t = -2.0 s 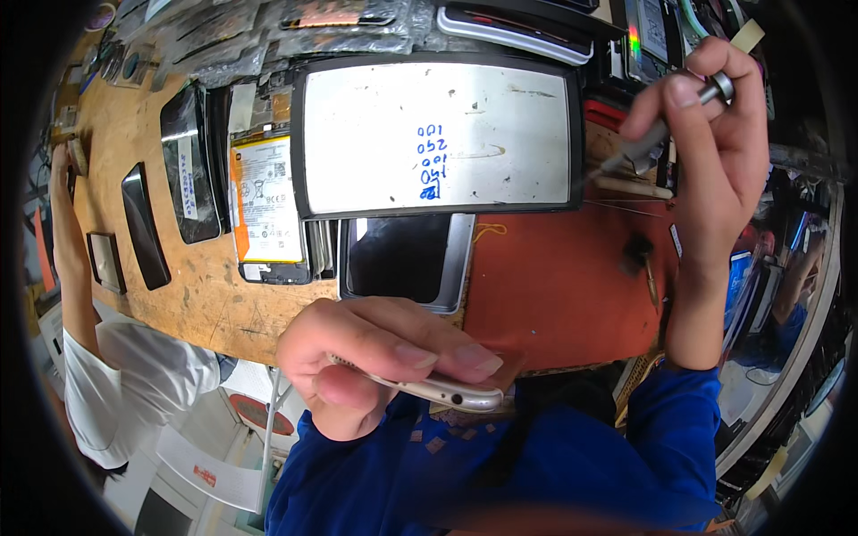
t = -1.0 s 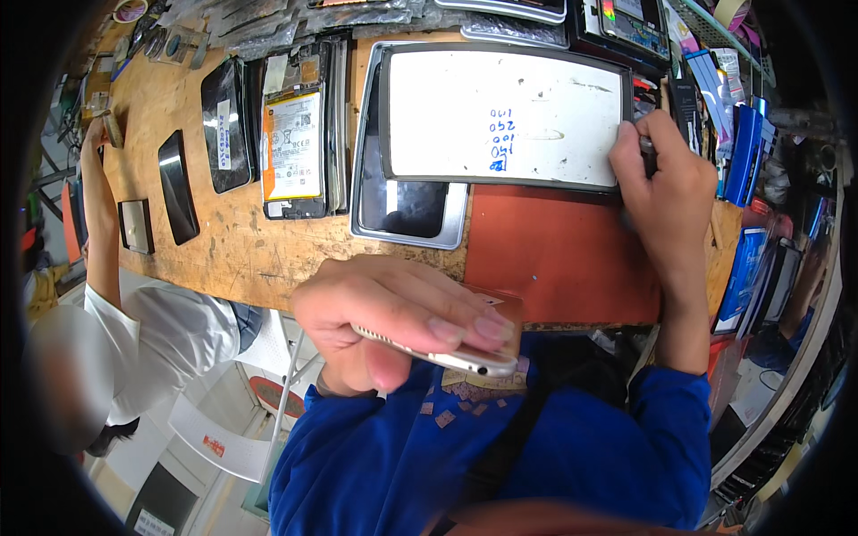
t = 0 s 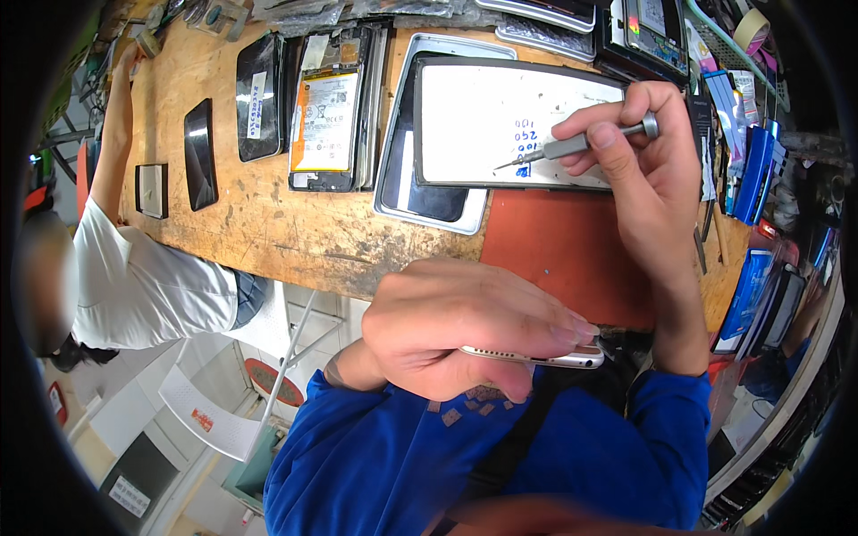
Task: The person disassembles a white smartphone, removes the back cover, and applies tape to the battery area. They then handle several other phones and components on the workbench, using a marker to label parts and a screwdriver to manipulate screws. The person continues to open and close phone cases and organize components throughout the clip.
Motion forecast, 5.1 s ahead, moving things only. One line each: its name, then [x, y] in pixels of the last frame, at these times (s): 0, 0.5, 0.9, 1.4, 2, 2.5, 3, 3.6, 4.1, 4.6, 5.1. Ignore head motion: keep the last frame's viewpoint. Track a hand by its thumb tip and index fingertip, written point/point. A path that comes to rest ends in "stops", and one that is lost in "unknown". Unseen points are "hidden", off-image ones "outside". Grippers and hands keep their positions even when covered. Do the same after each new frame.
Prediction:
white smartphone: [534, 355] [540, 355] [538, 353] [548, 349] [543, 341] [543, 326] [547, 321] [593, 306] [624, 311] [568, 318] [563, 327]
gray precision screwdriver: [579, 143] [654, 135] [623, 104] [570, 129] [604, 109] hidden hidden [696, 306] [699, 309] [663, 325] [743, 447]
white screw mat with black border and blue writing: [523, 123] [523, 123] [523, 123] [523, 123] [523, 123] [523, 112] [542, 132] stops
left hand: [534, 405]/[559, 340] [545, 399]/[570, 337] [546, 389]/[565, 336] [555, 385]/[571, 336] [551, 368]/[568, 327] [543, 353]/[554, 306] [553, 343]/[560, 299] [601, 303]/[604, 282] [635, 312]/[650, 301] [584, 313]/[591, 285] [571, 325]/[584, 307]
right hand: [601, 123]/[621, 115] [671, 108]/[704, 82] [674, 59]/[656, 51] [598, 97]/[613, 95] [581, 110]/[580, 100] [526, 160]/[504, 156] [500, 138]/[499, 133] [655, 288]/[671, 290] [673, 286]/[685, 294] [622, 309]/[641, 318] unknown

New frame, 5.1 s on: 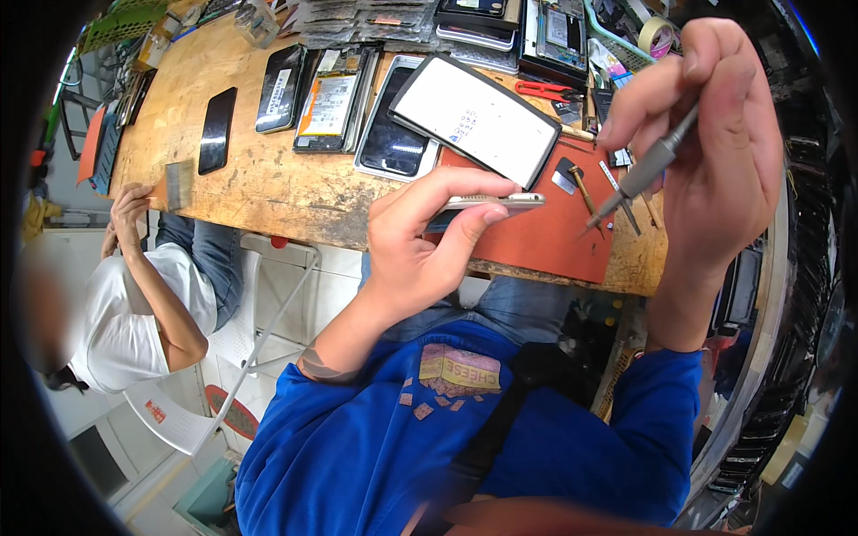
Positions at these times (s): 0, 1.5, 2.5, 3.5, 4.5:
white smartphone: [491, 204] [498, 190] [508, 201] [509, 210] [445, 203]
gray precision screwdriver: [643, 172] [257, 224] [383, 222] [407, 213] [577, 225]
left hand: [497, 203]/[503, 183] [500, 192]/[505, 176] [517, 198]/[519, 187] [517, 208]/[517, 196] [439, 193]/[433, 173]
right hand: [756, 79]/[687, 59] [543, 150]/[601, 102] [564, 176]/[627, 119] [585, 166]/[634, 156] [541, 173]/[537, 176]

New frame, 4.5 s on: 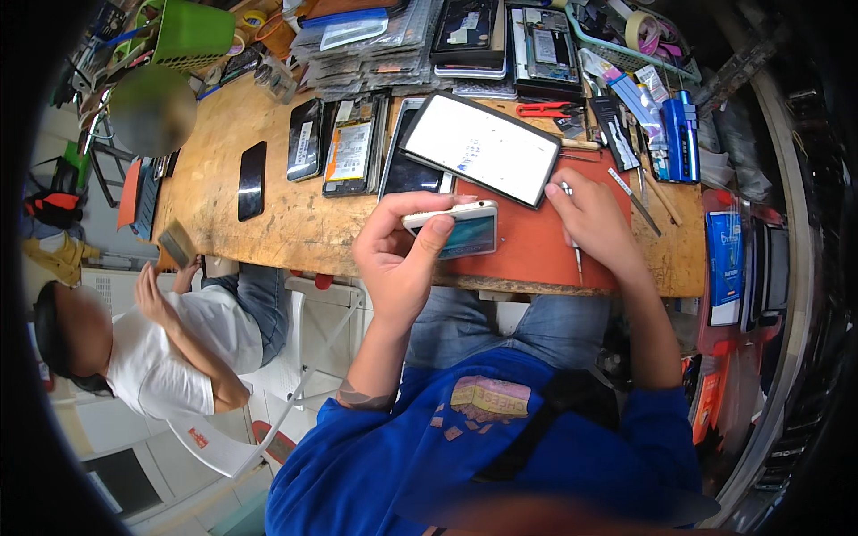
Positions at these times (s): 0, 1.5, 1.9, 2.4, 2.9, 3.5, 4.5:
white smartphone: [453, 228] [481, 191] [488, 222] [426, 225] [469, 216] [472, 222] [470, 197]
gray precision screwdriver: [571, 230] [513, 179] stops
black phone battery: [613, 134] [629, 96] [492, 223] [433, 228] [484, 209] [484, 212] [477, 184]
left hand: [445, 219]/[440, 202] [491, 209]/[491, 183] [450, 194]/[497, 198] [422, 227]/[448, 204] [482, 230]/[484, 190] [484, 235]/[494, 201] [479, 214]/[485, 166]
right hand: [551, 190]/[550, 194] [620, 116]/[619, 95] [523, 203]/[489, 191] [474, 200]/[417, 194] [503, 169]/[500, 161] [511, 167]/[502, 169] [502, 147]/[486, 162]

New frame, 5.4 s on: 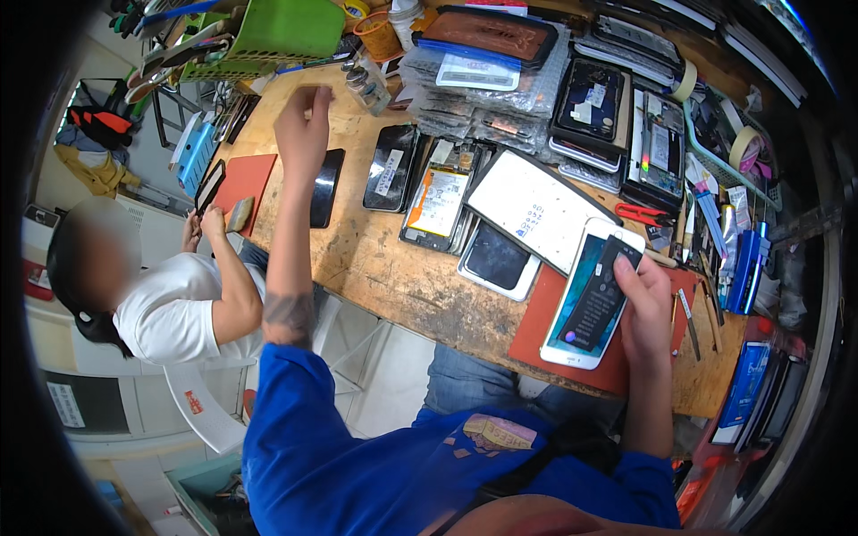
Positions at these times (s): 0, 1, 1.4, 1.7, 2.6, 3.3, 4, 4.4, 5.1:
white smartphone: [593, 295] [584, 299] [582, 297] [581, 307] [588, 356] [581, 339] [586, 345] [600, 398] [597, 376]
black phone battery: [602, 293] [589, 302] [587, 300] [587, 306] [582, 362] [585, 334] [589, 347] [594, 409] [590, 388]
yellow rubber band: hidden hidden hidden hidden [623, 332] [656, 304] [643, 301] [608, 342] [587, 350]
yellow rubber band: hidden hidden hidden hidden [625, 334] [645, 291] stops
left hand: [332, 89]/[335, 93] [359, 24]/[355, 27] [356, 9]/[356, 12] [320, 18]/[321, 22] [613, 336]/[610, 329] [586, 342]/[578, 301] [583, 364]/[584, 324] [584, 409]/[608, 354] [571, 388]/[588, 339]
right hand: [622, 259]/[605, 248] [604, 278]/[594, 265] [600, 277]/[592, 263] [601, 275]/[602, 252] [621, 343]/[627, 332] [663, 302]/[668, 296] [648, 308]/[650, 303] [614, 349]/[612, 339] [610, 359]/[612, 338]

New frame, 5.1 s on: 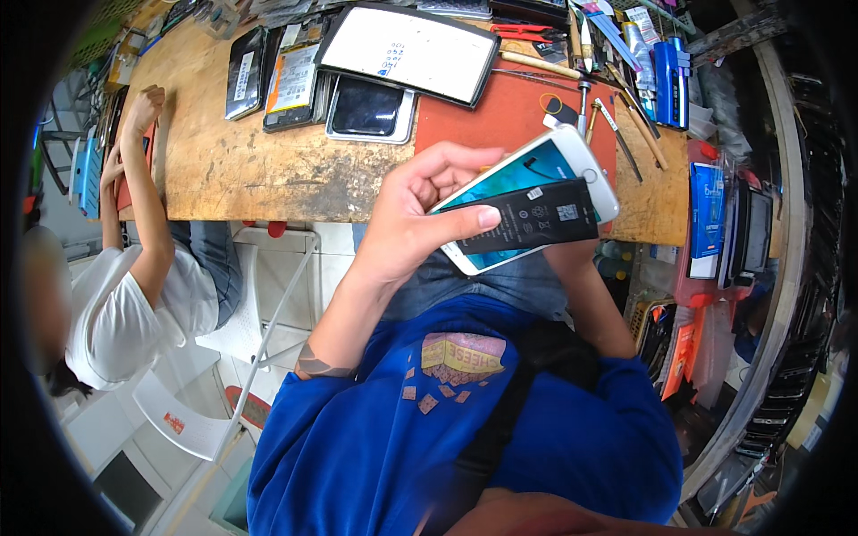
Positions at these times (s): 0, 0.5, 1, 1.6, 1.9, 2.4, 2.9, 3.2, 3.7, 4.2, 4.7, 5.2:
white smartphone: [523, 200] [495, 236] [456, 186] [495, 273] [493, 281] [470, 128] [269, 106] [196, 94] [315, 138] [484, 164] [476, 158] [476, 158]
black phone battery: [520, 217] [489, 251] [454, 191] [490, 283] [492, 282] [470, 130] [266, 101] [194, 86] [317, 125] [489, 163] [477, 157] [477, 157]
yellow rubber band: [502, 175] [485, 184] [491, 133] [493, 258] [497, 259] [479, 129] [261, 103] [194, 107] [311, 132] [491, 161] stops
left hand: [495, 219]/[495, 158] [472, 248]/[484, 206] [426, 184]/[420, 164] [487, 240]/[496, 233] [507, 258]/[523, 233] [448, 109]/[445, 102] [226, 115]/[240, 93] [172, 115]/[175, 99] [289, 145]/[289, 108] [295, 50]/[305, 45] [173, 8]/[172, 10] [166, 20]/[164, 24]
right hand: [533, 179]/[528, 156] [493, 168]/[488, 173] [609, 142]/[595, 174] [538, 178]/[556, 178] [502, 164]/[554, 165] [542, 172]/[546, 160] [519, 164]/[520, 159] [512, 161]/[511, 161] [501, 149]/[495, 128] [547, 142]/[531, 140] [537, 164]/[538, 158] [557, 131]/[567, 123]

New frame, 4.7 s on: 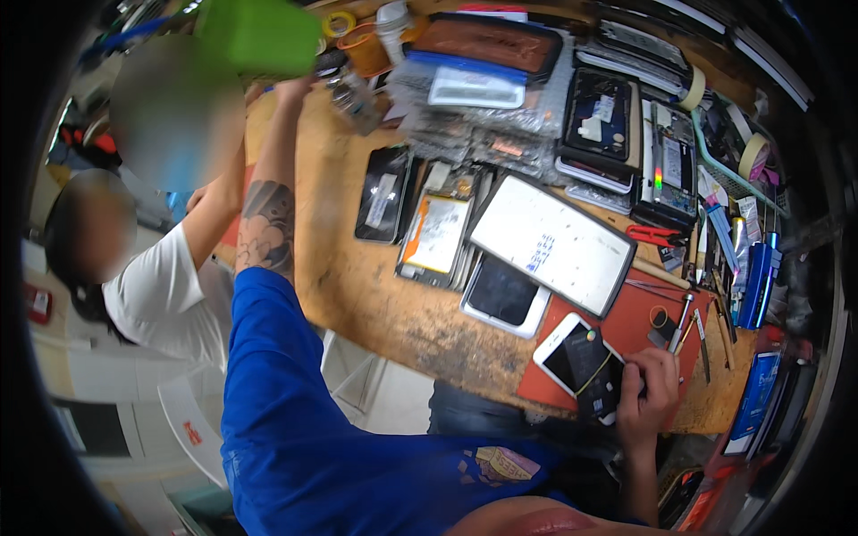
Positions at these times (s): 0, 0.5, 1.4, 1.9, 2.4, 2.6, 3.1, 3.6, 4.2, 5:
masking tape roll with pink core: [755, 158] [755, 158] [582, 351] [554, 363] [542, 395] [536, 398] [522, 399] [532, 391] [550, 342] [498, 319]
left hand: [307, 61]/[304, 62] [296, 66]/[294, 68] [602, 422]/[643, 383] [591, 422]/[618, 357] [576, 407]/[584, 382] [566, 400]/[566, 375] [547, 417]/[527, 382] [528, 405]/[511, 387] [569, 440]/[554, 431] [547, 410]/[519, 396]
right hand: [630, 365]/[631, 360] [655, 344]/[665, 336] [618, 418]/[609, 407] [608, 418]/[619, 408] [586, 427]/[588, 422] [583, 416]/[585, 412] [568, 424]/[569, 427] [556, 433]/[558, 414] [623, 384]/[615, 381] [610, 416]/[674, 395]

